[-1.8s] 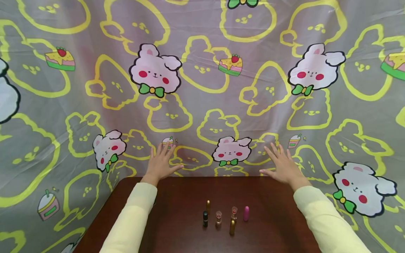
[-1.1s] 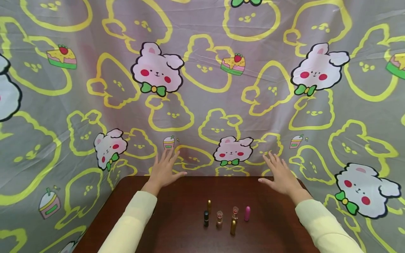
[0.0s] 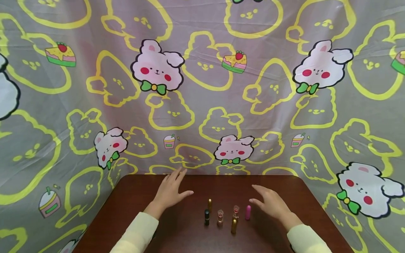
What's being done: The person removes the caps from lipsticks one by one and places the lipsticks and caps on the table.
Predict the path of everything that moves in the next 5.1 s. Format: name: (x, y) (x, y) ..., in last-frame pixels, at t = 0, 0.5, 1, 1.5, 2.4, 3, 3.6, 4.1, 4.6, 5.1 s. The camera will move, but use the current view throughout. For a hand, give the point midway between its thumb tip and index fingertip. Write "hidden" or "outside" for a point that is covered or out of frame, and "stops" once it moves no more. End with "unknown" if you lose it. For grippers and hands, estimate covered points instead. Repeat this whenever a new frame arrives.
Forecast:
pink lipstick cap: (249, 209) (249, 209) (249, 208) (249, 208) (251, 199) (244, 196) (235, 200) (232, 202) (234, 201) (244, 200)
pink lipstick body: (248, 216) (248, 216) (247, 216) (248, 216) (243, 203) (233, 199) (223, 201) (220, 202) (219, 201) (209, 200)
left hand: (189, 181) (190, 192) (194, 203) (197, 208) (199, 204) (207, 202) (217, 201) (220, 204) (216, 203) (206, 201)
right hand: (251, 193) (248, 204) (248, 209) (248, 210) (250, 198) (244, 196) (238, 200) (234, 202) (237, 203) (246, 201)

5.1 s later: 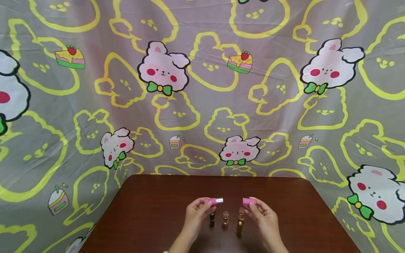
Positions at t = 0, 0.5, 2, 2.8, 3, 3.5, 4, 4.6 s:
pink lipstick cap: (249, 202) (263, 200) (292, 213) (291, 224) (290, 225) (290, 225) (291, 226) hidden
pink lipstick body: (214, 201) (201, 203) (167, 206) (158, 212) stops
left hand: (211, 202) (197, 204) (168, 208) (160, 215) stops
right hand: (252, 203) (264, 200) (291, 214) (290, 226) (290, 227) (289, 227) (290, 227) (280, 214)

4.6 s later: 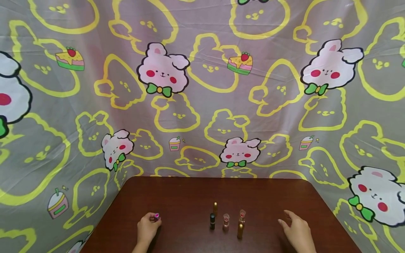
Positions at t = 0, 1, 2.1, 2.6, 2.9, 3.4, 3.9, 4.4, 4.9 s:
gold lipstick cap: (241, 227) (241, 227) (244, 224) (251, 212) (255, 204) (252, 195) (251, 191) (247, 189) (239, 188)
gold lipstick body: (240, 234) (240, 234) (242, 232) (248, 219) (250, 208) (244, 198) (240, 193) (235, 190) (228, 189)
left hand: (159, 219) (159, 220) (159, 220) (159, 219) (158, 213) (162, 202) (177, 196) (197, 193) (212, 193)
right hand: (281, 217) (242, 228) (242, 226) (249, 214) (253, 204) (253, 195) (252, 190) (248, 188) (241, 187)

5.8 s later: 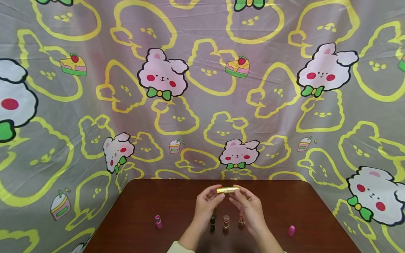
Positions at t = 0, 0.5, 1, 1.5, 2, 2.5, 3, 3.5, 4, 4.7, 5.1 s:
gold lipstick cap: (234, 190) (232, 191) (233, 192) (232, 192) (235, 191) (244, 191) (254, 193) (267, 195) (278, 198) (295, 204) (302, 211)
gold lipstick body: (222, 190) (221, 192) (220, 192) (220, 193) (219, 194) (211, 193) (202, 195) (197, 199) (191, 201) (188, 205) (186, 207)
left hand: (222, 191) (223, 192) (222, 193) (222, 193) (218, 194) (208, 194) (200, 197) (195, 200) (190, 201) (188, 206) (186, 208)
right hand: (235, 189) (234, 190) (235, 191) (234, 191) (237, 190) (245, 190) (256, 192) (268, 195) (279, 199) (296, 204) (305, 211)

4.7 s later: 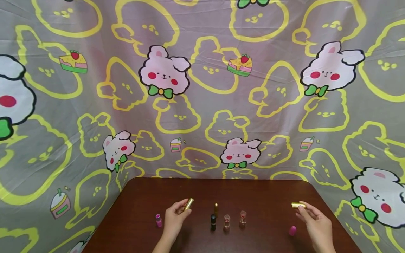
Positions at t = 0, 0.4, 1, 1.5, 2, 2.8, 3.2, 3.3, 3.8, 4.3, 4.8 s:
gold lipstick cap: (298, 205) (304, 212) (313, 225) (310, 232) (307, 235) stops
gold lipstick body: (189, 204) (187, 206) (185, 212) (183, 216) (182, 218) stops
left hand: (189, 206) (187, 208) (187, 215) (184, 220) (183, 221) stops
right hand: (299, 205) (307, 212) (310, 228) (307, 235) (305, 238) (304, 237) (304, 236) (305, 233) (286, 211) (253, 215) (241, 217)

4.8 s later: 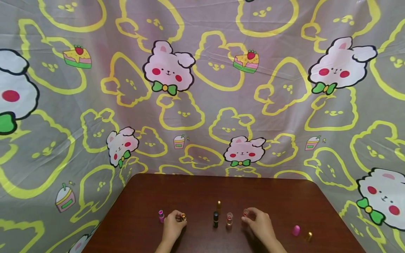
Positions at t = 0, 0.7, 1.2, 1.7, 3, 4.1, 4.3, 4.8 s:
rose-gold lipstick with clear cap: (246, 216) (246, 215) (247, 211) (246, 203) (242, 189) (238, 189) stops
left hand: (184, 220) (185, 221) (184, 221) (185, 220) (206, 196) (230, 190) stops
right hand: (244, 215) (244, 216) (246, 212) (246, 201) (252, 188) (247, 189) stops

